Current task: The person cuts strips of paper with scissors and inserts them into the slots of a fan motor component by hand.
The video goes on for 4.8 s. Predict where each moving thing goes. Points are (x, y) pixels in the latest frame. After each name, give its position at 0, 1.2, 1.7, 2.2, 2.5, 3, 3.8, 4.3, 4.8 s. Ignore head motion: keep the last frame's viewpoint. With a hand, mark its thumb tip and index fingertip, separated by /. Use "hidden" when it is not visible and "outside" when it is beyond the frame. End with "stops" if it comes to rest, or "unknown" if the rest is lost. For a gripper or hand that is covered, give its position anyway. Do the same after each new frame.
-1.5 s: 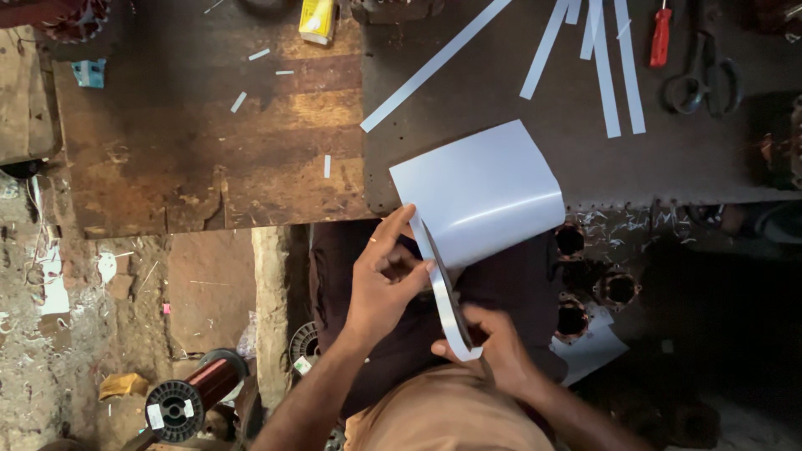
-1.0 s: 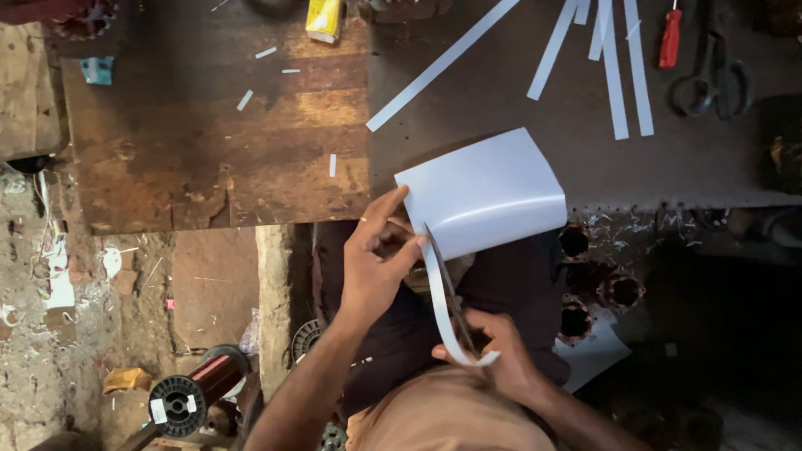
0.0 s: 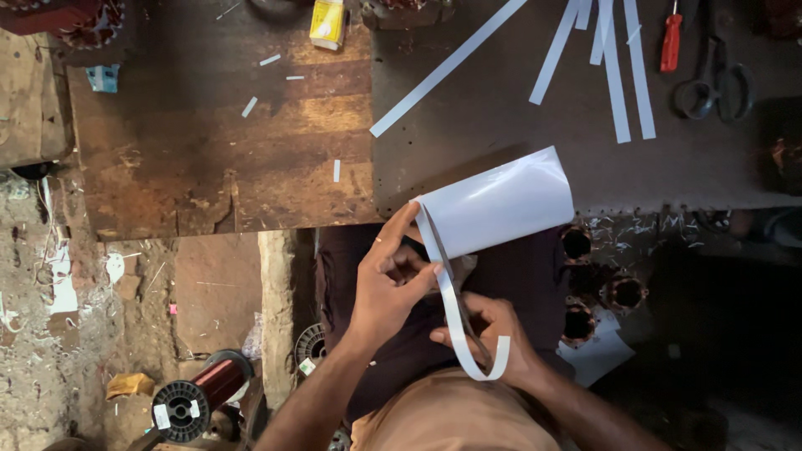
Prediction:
white paper sheet: (496, 205) (443, 137) (454, 128) (454, 128) (454, 128) (454, 128) (444, 131) (412, 169) (299, 143)
large metal scissors: (456, 288) (378, 163) (382, 132) (377, 139) (379, 141) (388, 131) (410, 124) (480, 136) (503, 137)
white paper strip: (449, 298) (382, 202) outside (587, 25) (604, 10) (605, 23) stops
left hand: (438, 271)/(412, 204) (350, 164)/(277, 71) outside (572, 114)/(589, 79) (605, 139)/(593, 34) (606, 112)/(612, 19) (427, 235)/(418, 226) (386, 255)/(378, 223) (237, 199)/(215, 175)
right hand: (436, 336)/(462, 331) (363, 220)/(386, 217) (396, 189)/(399, 184) (386, 196)/(391, 179) (383, 200)/(392, 184) (381, 198)/(388, 179) (386, 186)/(395, 185) (449, 185)/(465, 175) (464, 178)/(472, 171)

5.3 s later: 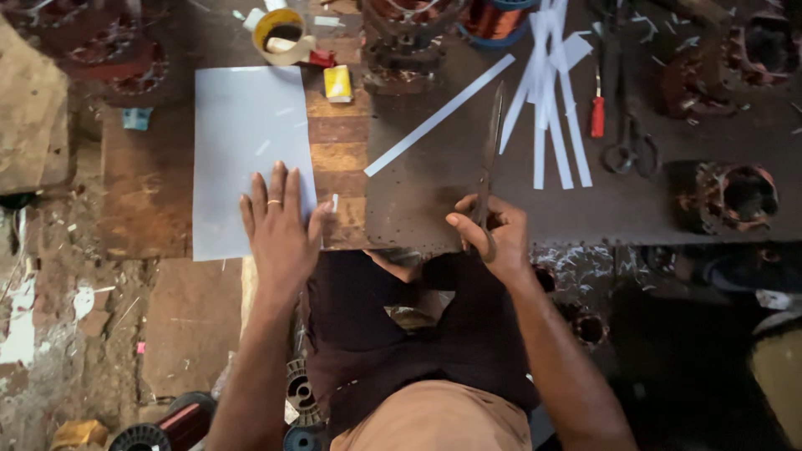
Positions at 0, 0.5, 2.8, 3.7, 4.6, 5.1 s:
white paper sheet: (253, 160) (261, 143) (268, 150) stops
large metal scissors: (486, 178) (495, 195) (512, 144) (496, 139) (530, 137) (530, 137)
copper-wound fan motor stator: hidden hidden hidden (441, 194) (438, 211) (438, 209)
left hand: (320, 204)/(290, 172) (326, 191)/(303, 161) (473, 179)/(463, 166) (453, 250)/(442, 201) (424, 251)/(426, 230) (425, 248)/(427, 223)
right hand: (453, 216)/(458, 209) (475, 229)/(519, 178) outside (493, 189)/(493, 173) (447, 260)/(444, 231) (438, 264)/(437, 233)

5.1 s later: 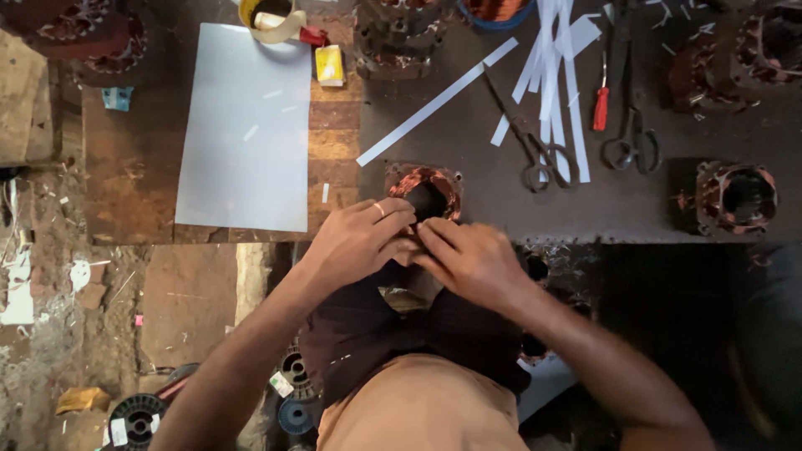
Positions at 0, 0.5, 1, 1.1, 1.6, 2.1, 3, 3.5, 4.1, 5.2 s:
right hand: (421, 260)/(422, 228) (433, 251)/(431, 215) (432, 252)/(433, 221) (430, 250)/(434, 224) (427, 261)/(427, 225) (455, 237)/(423, 210) (420, 244)/(425, 219) (415, 243)/(424, 220) (413, 245)/(424, 220) (430, 237)/(424, 218)

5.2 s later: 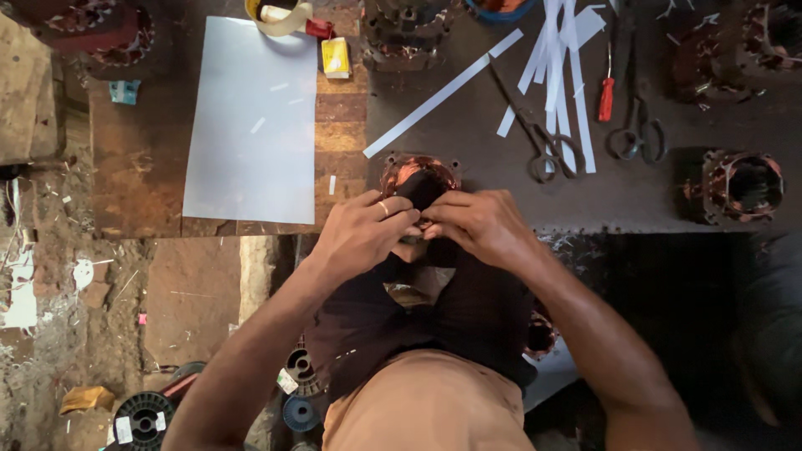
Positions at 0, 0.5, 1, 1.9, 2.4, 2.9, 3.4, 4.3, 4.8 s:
left hand: (404, 229)/(412, 213) (418, 233)/(410, 214) (402, 234)/(409, 212) (408, 238)/(413, 210) (404, 231)/(408, 209) (411, 230)/(413, 213) (405, 241)/(413, 203) (401, 229)/(403, 206) (407, 200)/(394, 177)
right hand: (434, 231)/(428, 212) (437, 248)/(427, 218) (442, 246)/(434, 209) (425, 238)/(427, 213) (423, 234)/(428, 212) (430, 244)/(429, 211) (467, 215)/(439, 200) (427, 233)/(424, 207) (456, 204)/(453, 199)

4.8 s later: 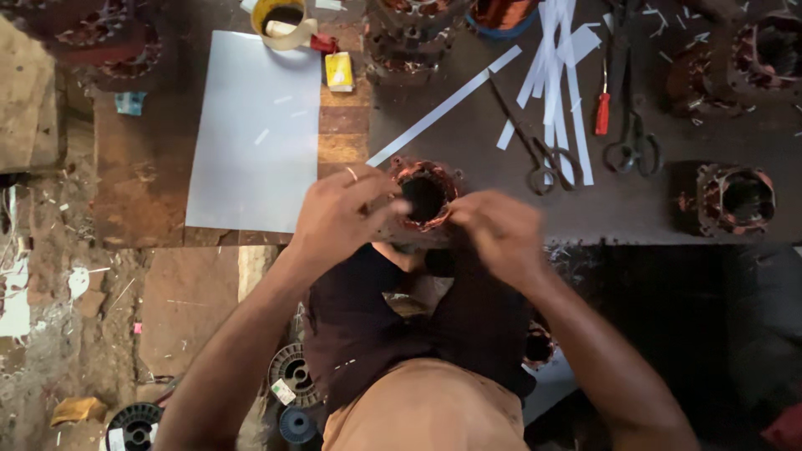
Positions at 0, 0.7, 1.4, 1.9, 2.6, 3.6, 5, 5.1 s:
left hand: (408, 207)/(396, 185) (411, 167)/(395, 166) (395, 229)/(412, 208) (412, 229)/(421, 213) (414, 229)/(413, 211) (419, 232)/(413, 218) (417, 229)/(419, 213) (406, 235)/(412, 214)
right hand: (458, 212)/(454, 206) (443, 182)/(455, 179) (432, 244)/(424, 211) (445, 240)/(439, 212) (439, 232)/(429, 216) (440, 230)/(437, 210) (434, 234)/(436, 211) (438, 237)/(437, 213)

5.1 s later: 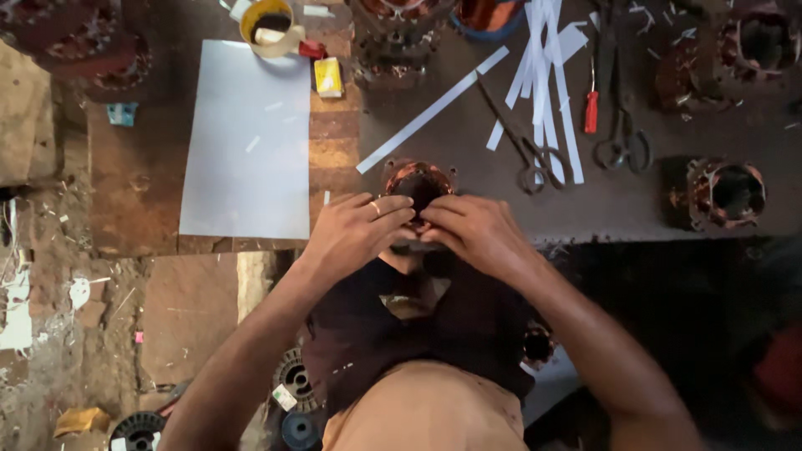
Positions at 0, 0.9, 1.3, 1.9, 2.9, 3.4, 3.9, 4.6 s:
left hand: (399, 238)/(404, 216) (400, 180)/(394, 179) (416, 169)/(399, 171) (381, 166)/(378, 163) (415, 251)/(433, 239) (420, 267)/(417, 255) (448, 237)/(462, 180) (419, 234)/(424, 192)
right hand: (431, 238)/(429, 215) (437, 183)/(454, 177) (437, 183)/(448, 177) (483, 184)/(484, 178) (455, 282)/(458, 280) (475, 217)/(477, 213) (459, 224)/(461, 208) (511, 235)/(499, 249)

